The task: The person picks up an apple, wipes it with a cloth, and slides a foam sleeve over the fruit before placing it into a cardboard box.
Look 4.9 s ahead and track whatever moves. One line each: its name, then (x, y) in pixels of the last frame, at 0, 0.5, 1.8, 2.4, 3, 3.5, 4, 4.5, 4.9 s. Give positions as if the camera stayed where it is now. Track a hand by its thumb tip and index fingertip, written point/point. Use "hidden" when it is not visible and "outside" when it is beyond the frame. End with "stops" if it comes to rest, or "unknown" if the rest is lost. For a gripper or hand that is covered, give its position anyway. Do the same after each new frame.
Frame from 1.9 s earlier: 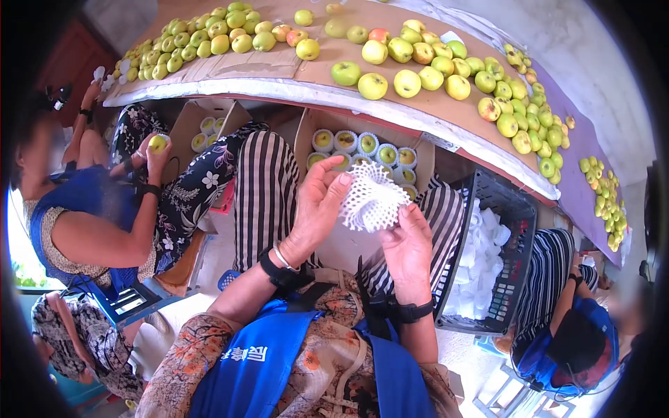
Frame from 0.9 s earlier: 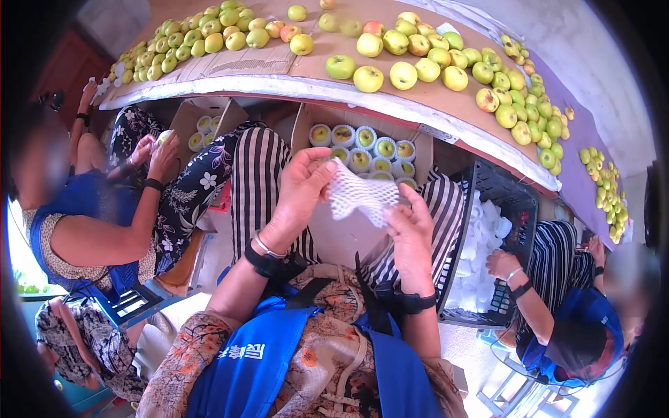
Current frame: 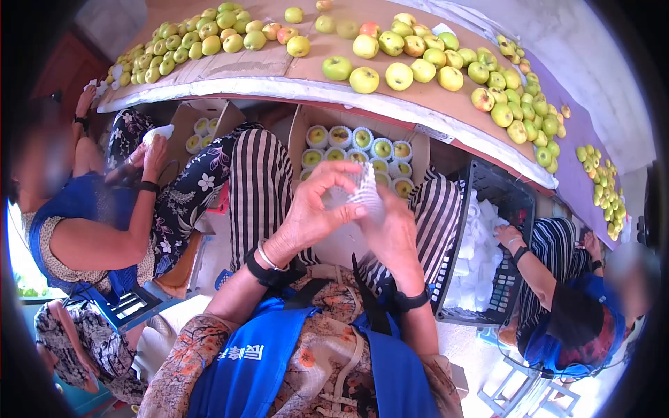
white foam net sleeve: (365, 194) (357, 211) (335, 214) (341, 247) (375, 252) (360, 96) (377, 117) (375, 128) (348, 84)
left hand: (362, 211)/(353, 184) (361, 216)/(365, 191) (360, 193)/(366, 185) (379, 270)/(386, 233) (413, 314)/(431, 301) (342, 26)/(362, 37) (427, 137)/(434, 126) (420, 129)/(422, 124) (345, 45)/(350, 43)
right hand: (367, 211)/(386, 186) (353, 229)/(348, 209) (327, 251)/(328, 235) (326, 264)/(321, 236) (340, 214)/(361, 221) (350, 117)/(358, 105) (343, 109)/(361, 114) (339, 119)/(352, 119) (345, 107)/(350, 94)

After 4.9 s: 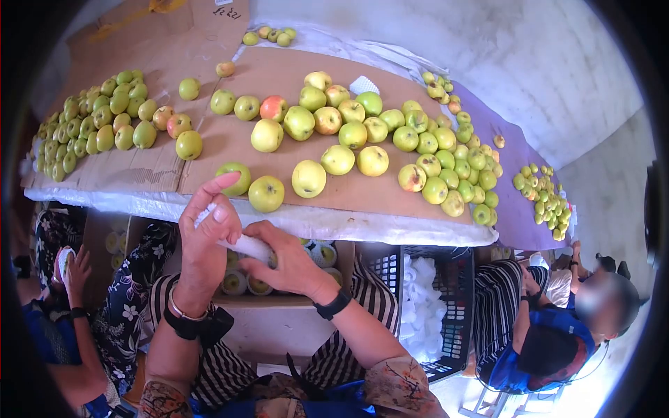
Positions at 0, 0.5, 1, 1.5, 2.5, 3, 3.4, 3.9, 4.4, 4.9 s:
white foam net sleeve: (240, 240) (253, 205) (252, 215) (221, 188) (248, 147) (247, 150) (225, 158) (226, 212) (312, 352) (328, 387)
green apple: (369, 103) (369, 103) (369, 103) (369, 103) (370, 95) (380, 125) (333, 141) (281, 275) (343, 386) (355, 417)
left hand: (221, 206)/(235, 178) (253, 210)/(256, 192) (265, 225)/(265, 209) (230, 191)/(227, 178) (254, 152)/(255, 143) (255, 153)/(254, 143) (235, 156)/(232, 150) (235, 206)/(225, 185) (296, 336)/(259, 290) (318, 377)/(319, 369)
right hand: (245, 260)/(249, 234) (274, 233)/(263, 228) (281, 233)/(272, 238) (307, 190)/(302, 185) (368, 103)/(377, 85) (406, 122)/(377, 119) (338, 151)/(334, 126) (289, 307)/(280, 236) (355, 416)/(342, 346) outside/(353, 387)

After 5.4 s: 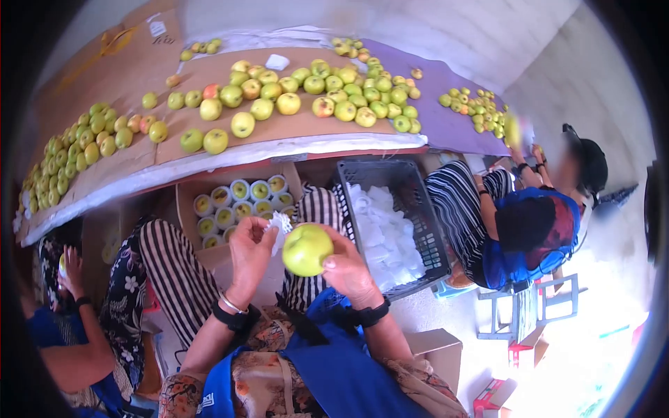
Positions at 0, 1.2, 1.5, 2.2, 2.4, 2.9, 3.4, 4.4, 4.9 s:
white foam net sleeve: (279, 229) (304, 238) (303, 239) (299, 231) (298, 230) (308, 228) (308, 228) (306, 241) (305, 230)
green apple: (307, 250) (330, 250) (329, 250) (330, 252) (328, 252) (334, 251) (338, 255) (323, 259) (329, 257)
left hand: (274, 230)/(269, 227) (302, 238)/(303, 233) (301, 240)/(303, 237) (301, 238)/(302, 236) (301, 238)/(302, 237) (299, 239)/(300, 236) (303, 243)/(306, 240) (302, 243)/(303, 241) (299, 246)/(300, 241)
right hand: (324, 262)/(304, 226) (335, 258)/(326, 234) (332, 261)/(325, 233) (327, 270)/(327, 234) (326, 269)/(327, 234) (329, 273)/(335, 231) (334, 280)/(331, 240) (327, 279)/(324, 240) (323, 278)/(331, 233)

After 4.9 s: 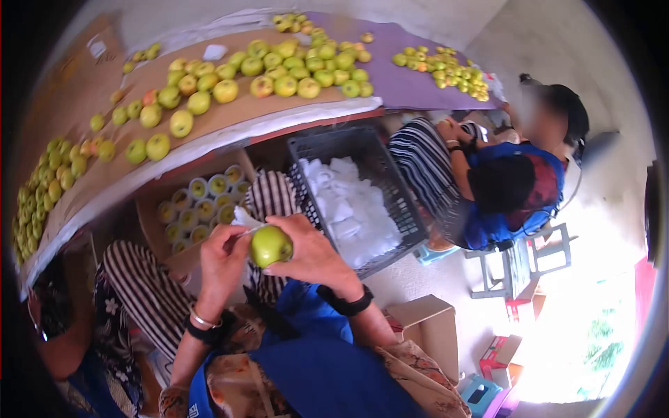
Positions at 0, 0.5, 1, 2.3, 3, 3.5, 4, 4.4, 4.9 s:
white foam net sleeve: (248, 220) (239, 210) (253, 195) (242, 203) (244, 207) (224, 208) stops
green apple: (270, 247) (268, 236) (268, 213) (247, 219) (250, 216) (230, 222) stops
left hand: (246, 238)/(246, 232) (256, 241)/(256, 232) (259, 245)/(238, 228) (242, 241)/(225, 199) (219, 222)/(216, 213) (200, 212)/(230, 198) (201, 216)/(229, 203) stops
right hand: (273, 269)/(274, 218) (266, 258)/(277, 212) (261, 233)/(286, 199) (251, 239)/(259, 200) (251, 228)/(265, 200) (234, 242)/(246, 197) (239, 250)/(248, 222) (238, 244)/(253, 218) (239, 246)/(256, 229)

